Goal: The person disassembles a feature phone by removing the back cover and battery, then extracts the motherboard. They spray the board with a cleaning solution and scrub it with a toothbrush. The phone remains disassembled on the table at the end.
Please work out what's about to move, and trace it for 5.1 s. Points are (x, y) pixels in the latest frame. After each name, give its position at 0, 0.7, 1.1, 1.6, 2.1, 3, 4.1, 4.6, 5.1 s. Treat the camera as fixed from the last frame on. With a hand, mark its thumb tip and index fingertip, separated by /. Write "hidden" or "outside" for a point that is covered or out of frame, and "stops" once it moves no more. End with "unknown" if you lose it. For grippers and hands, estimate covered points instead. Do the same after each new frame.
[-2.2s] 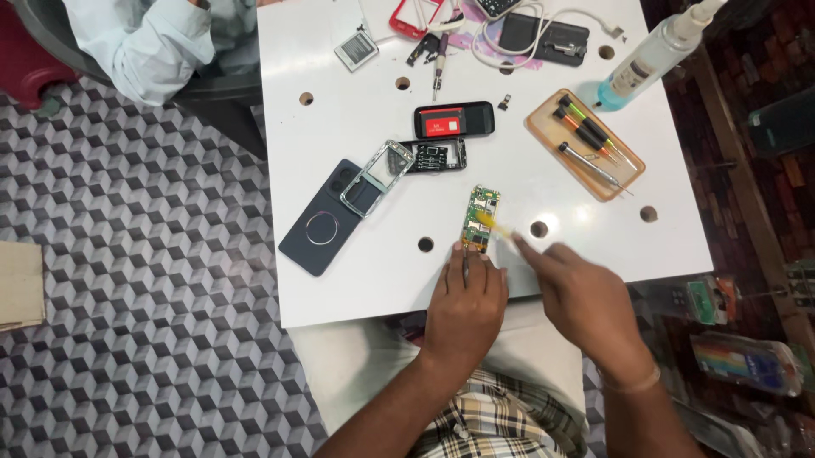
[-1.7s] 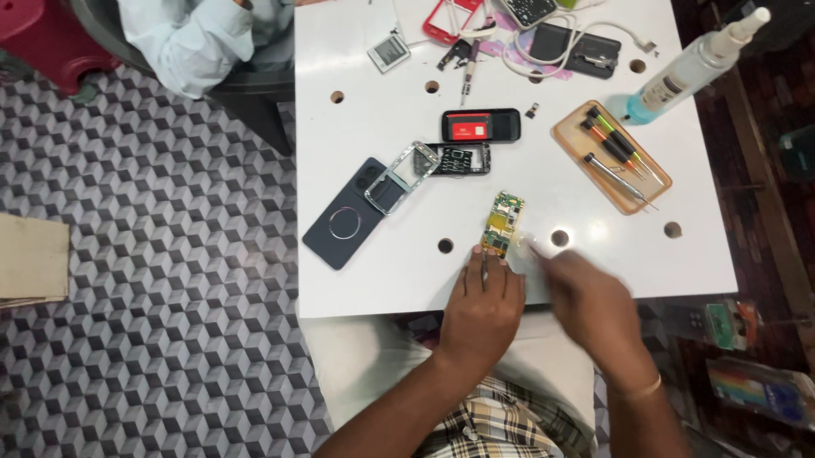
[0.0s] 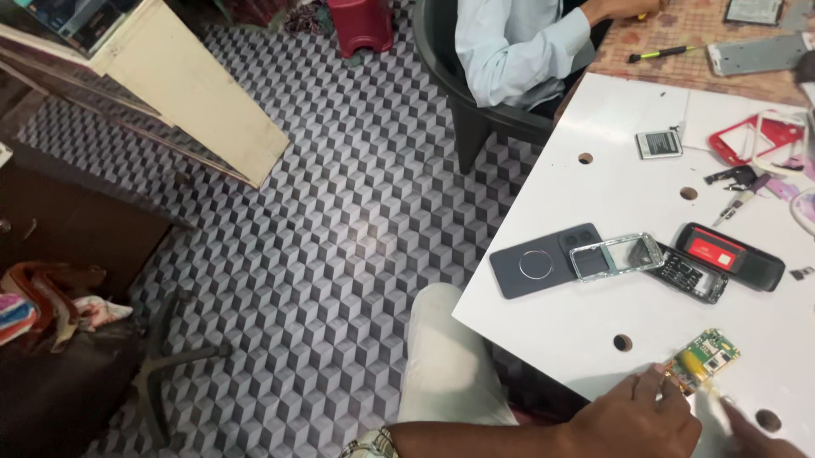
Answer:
yellow toothbrush: hidden (739, 387) (696, 389) (695, 389) (717, 390) (718, 394) (738, 400) (708, 400) (736, 373)
left hand: (680, 422)/(661, 400) (683, 449)/(665, 402) outside/(662, 407) outside/(665, 406) outside/(661, 409) outside/(670, 407) outside/(670, 410) (674, 456)/(667, 407) outside/(662, 412)

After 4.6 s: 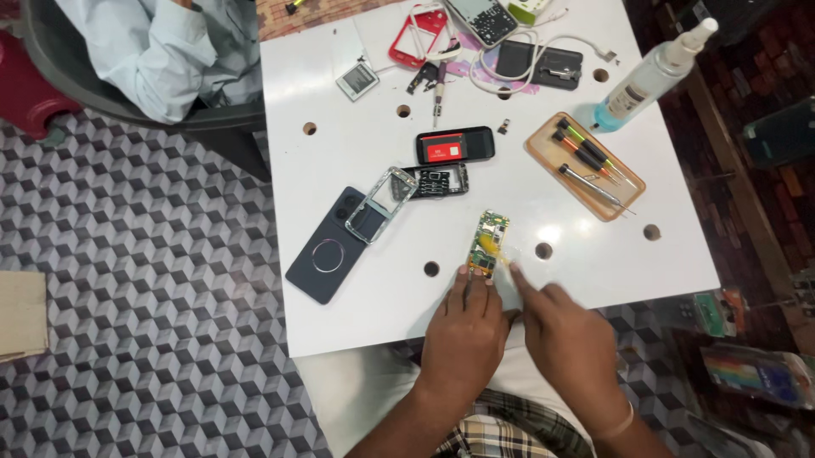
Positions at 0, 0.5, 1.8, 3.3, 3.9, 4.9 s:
yellow toothbrush: (503, 258) (507, 226) (507, 266) (499, 276) (501, 267) (487, 235)
left hand: (510, 314)/(487, 283) (514, 313)/(487, 289) (516, 313)/(486, 285) (508, 325)/(489, 286) (505, 329)/(485, 285) (490, 318)/(484, 286)
right hand: (530, 291)/(515, 253) (544, 264)/(524, 233) (543, 294)/(524, 265) (528, 309)/(513, 265) (528, 291)/(513, 259) (516, 290)/(498, 253)

